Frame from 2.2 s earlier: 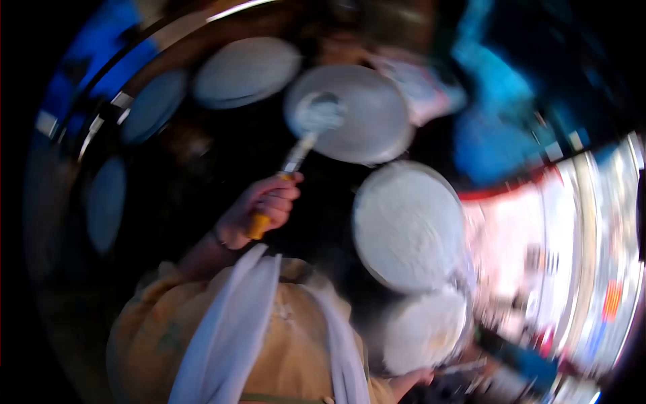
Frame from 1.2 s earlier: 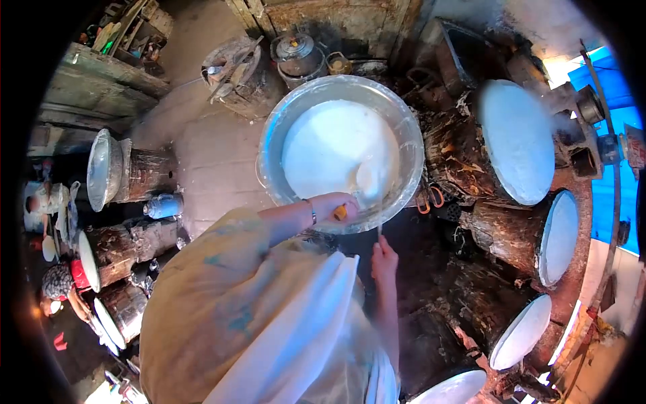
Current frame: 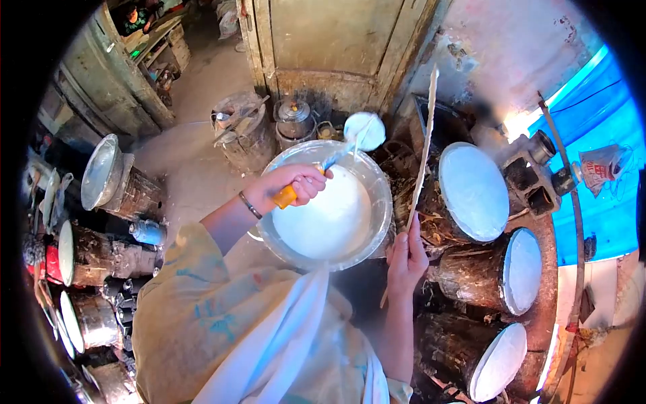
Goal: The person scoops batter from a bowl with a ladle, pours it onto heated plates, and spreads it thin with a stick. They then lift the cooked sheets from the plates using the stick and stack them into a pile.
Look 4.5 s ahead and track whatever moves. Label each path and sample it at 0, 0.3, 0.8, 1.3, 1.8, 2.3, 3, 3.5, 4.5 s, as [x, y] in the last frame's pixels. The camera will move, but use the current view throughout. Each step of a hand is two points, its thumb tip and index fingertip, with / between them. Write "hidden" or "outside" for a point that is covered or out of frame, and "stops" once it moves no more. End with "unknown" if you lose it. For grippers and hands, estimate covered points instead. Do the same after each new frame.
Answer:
metal ladle with yellow handle: [333, 159] [325, 164] [409, 200] [502, 399] outside outside [493, 379] [511, 394] [527, 379]
long flat wooden stick: [417, 192] [407, 205] [417, 239] outside outside outside outside outside outside
left hand: [321, 177]/[328, 173] [309, 194]/[320, 191] [382, 223]/[392, 219] [488, 401]/[488, 399] outside outside [485, 376]/[487, 373] [502, 389]/[499, 390] [510, 384]/[512, 381]
right hand: [401, 236]/[413, 216] [391, 249]/[402, 236] [400, 271]/[414, 263] [437, 402]/outside outside outside outside stops

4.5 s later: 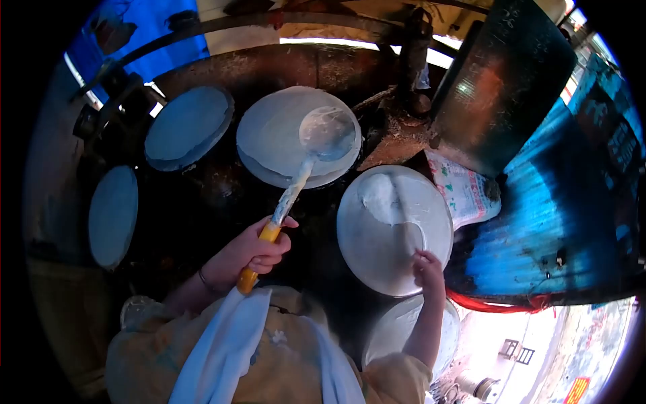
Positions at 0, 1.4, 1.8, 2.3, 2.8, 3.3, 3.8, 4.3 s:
metal ladle with yellow handle: [292, 192] [225, 222] [191, 230] [222, 224] [266, 222] [286, 247] [324, 225] [368, 254]
long flat wooden stick: [412, 240] [329, 255] [319, 258] [369, 294] [407, 284] [390, 259] [414, 274] [401, 272]
left hand: [281, 252]/[290, 229] [221, 270]/[233, 244] [190, 267]/[202, 248] [218, 265]/[233, 246] [253, 262]/[268, 244] [266, 283]/[285, 267] [293, 259]/[317, 246] [368, 289]/[360, 270]
right hand: [421, 261]/[418, 258] [327, 251]/[326, 245] [317, 268]/[316, 263] [357, 307]/[352, 308] [398, 286]/[395, 281] [387, 262]/[393, 255] [404, 272]/[405, 266] [361, 298]/[365, 288]

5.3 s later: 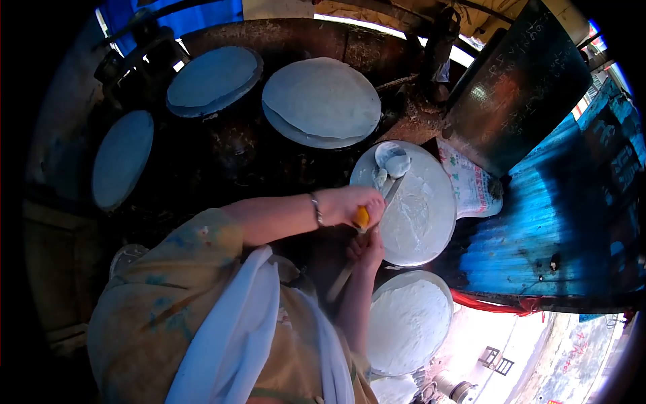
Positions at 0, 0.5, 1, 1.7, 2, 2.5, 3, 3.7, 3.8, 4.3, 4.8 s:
metal ladle with yellow handle: [378, 184] [350, 145] [218, 159] [231, 148] [273, 148] [247, 141] [159, 145] [165, 137] [168, 141] [195, 136] [325, 153]
long flat wooden stick: [376, 222] [372, 230] [394, 266] [411, 288] [376, 310] [364, 344] [341, 186] [370, 97] [370, 92] [383, 188] outside
thin round white cooked sheet: [322, 98] [322, 98] [322, 98] [322, 98] [322, 98] [322, 98] [322, 98] [319, 83] [315, 75] [301, 162] [417, 371]
left hand: [380, 206]/[378, 207] [352, 152]/[344, 156] [208, 182]/[216, 180] [216, 168]/[224, 166] [251, 164]/[260, 165] [235, 147]/[240, 147] [162, 173]/[166, 166] [170, 162]/[171, 156] [172, 165]/[174, 160] [191, 165]/[193, 161] [301, 170]/[309, 173]
right hand: [377, 231]/[368, 231] [374, 239]/[386, 228] [397, 257]/[397, 256] [412, 284]/[414, 282] [370, 312]/[374, 312] [360, 347]/[365, 342] [322, 196]/[322, 199] [340, 102]/[337, 109] [334, 98]/[333, 104] [344, 186]/[350, 190] outside

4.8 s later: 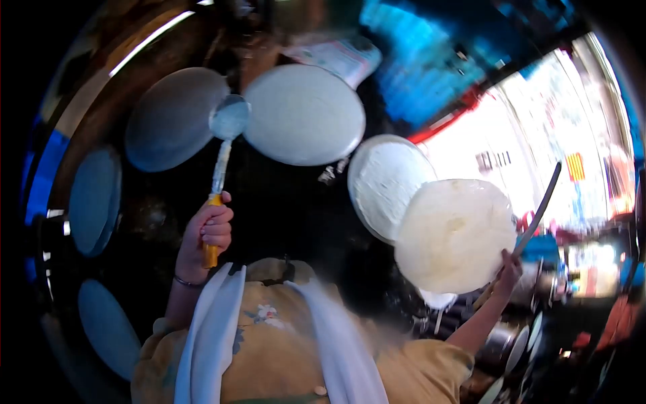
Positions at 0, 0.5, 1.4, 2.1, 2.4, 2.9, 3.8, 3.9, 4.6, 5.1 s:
metal ladle with yellow handle: [220, 172] [299, 156] [266, 403] [293, 395] outside outside [141, 298] [147, 227] [189, 112] [159, 122]
long flat wooden stick: [523, 242] [439, 247] [314, 242] [290, 365] [272, 402] outside [198, 238] [210, 198] [224, 143] [217, 156]
thin round white cooked sheet: [455, 235] [448, 264] hidden hidden hidden hidden hidden hidden hidden hidden
left hand: [218, 202]/[225, 198] [288, 185]/[300, 178] [273, 395]/[279, 398] [304, 388]/[309, 392] outside outside [176, 324]/[171, 307] [172, 253]/[174, 239] [187, 142]/[190, 128] [162, 146]/[161, 133]
right hand: [504, 247]/[502, 251] [436, 257]/[433, 262] [337, 267]/[331, 253] [298, 358]/[295, 357] [284, 393]/[278, 392] outside [230, 264]/[223, 253] [235, 230]/[232, 217] [222, 158]/[223, 157] [209, 151]/[212, 149]

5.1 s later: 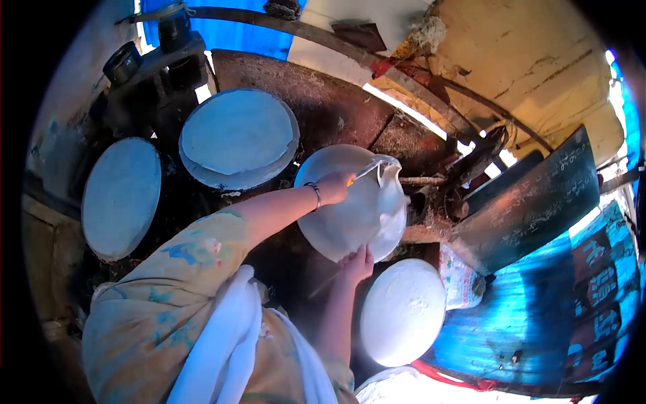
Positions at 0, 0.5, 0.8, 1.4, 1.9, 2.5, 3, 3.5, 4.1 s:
metal ladle with yellow handle: [363, 173] [293, 183] [273, 201] [217, 189] [238, 182] [235, 193] [252, 207] [211, 233] [156, 253]
long flat wooden stick: [358, 252] [354, 227] [379, 217] [386, 234] [385, 208] [359, 236] [371, 253] [336, 234] [320, 271]
left hand: [344, 189]/[353, 179] [284, 210]/[285, 192] [254, 245]/[261, 224] [220, 248]/[224, 217] [233, 244]/[241, 214] [234, 258]/[241, 224] [245, 269]/[254, 236] [209, 288]/[219, 256] [159, 299]/[169, 272]
right hand: [360, 244]/[361, 242] [354, 228]/[356, 227] [374, 226]/[376, 223] [391, 246]/[388, 242] [388, 227]/[385, 223] [376, 251]/[371, 246] [392, 266]/[386, 261] [344, 256]/[342, 246] [313, 269]/[306, 273]

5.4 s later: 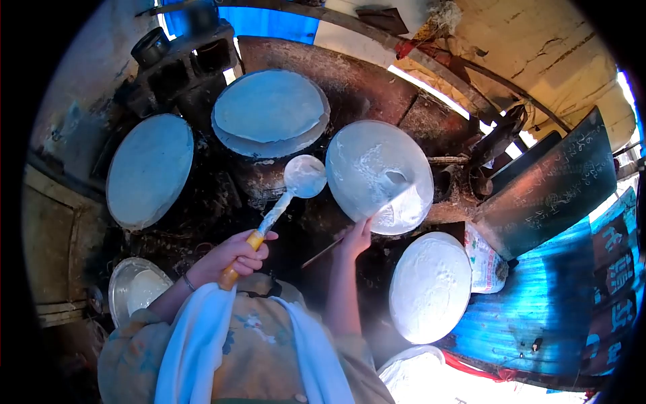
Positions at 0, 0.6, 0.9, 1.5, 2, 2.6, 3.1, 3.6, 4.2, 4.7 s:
metal ladle with yellow handle: [274, 215] [271, 209] [283, 205] [359, 210] [338, 186] [278, 191] [144, 160] [135, 233] [138, 206] [137, 205]
long flat wooden stick: [361, 224] [387, 233] [384, 228] [374, 243] [386, 203] [416, 214] [344, 235] [307, 186] [278, 171] [248, 148]
thin round white cooked sheet: [270, 107] [270, 107] [270, 107] [270, 107] [270, 107] [270, 107] [270, 107] [270, 107] [270, 107] [267, 126]
left hand: [257, 251]/[271, 236] [255, 250]/[270, 235] [260, 253]/[279, 231] [360, 245]/[353, 229] [348, 212]/[352, 212] [266, 210]/[282, 206] [157, 192]/[159, 177] [144, 261]/[147, 247] [141, 233]/[147, 218] [143, 235]/[148, 221]
right hand: [365, 220]/[372, 215] [391, 227]/[387, 226] [387, 243]/[382, 244] [360, 269]/[358, 261] [373, 229]/[372, 219] [408, 224]/[411, 217] [343, 241]/[348, 235] [302, 185]/[308, 178] [278, 183]/[281, 172] [261, 157]/[264, 150]

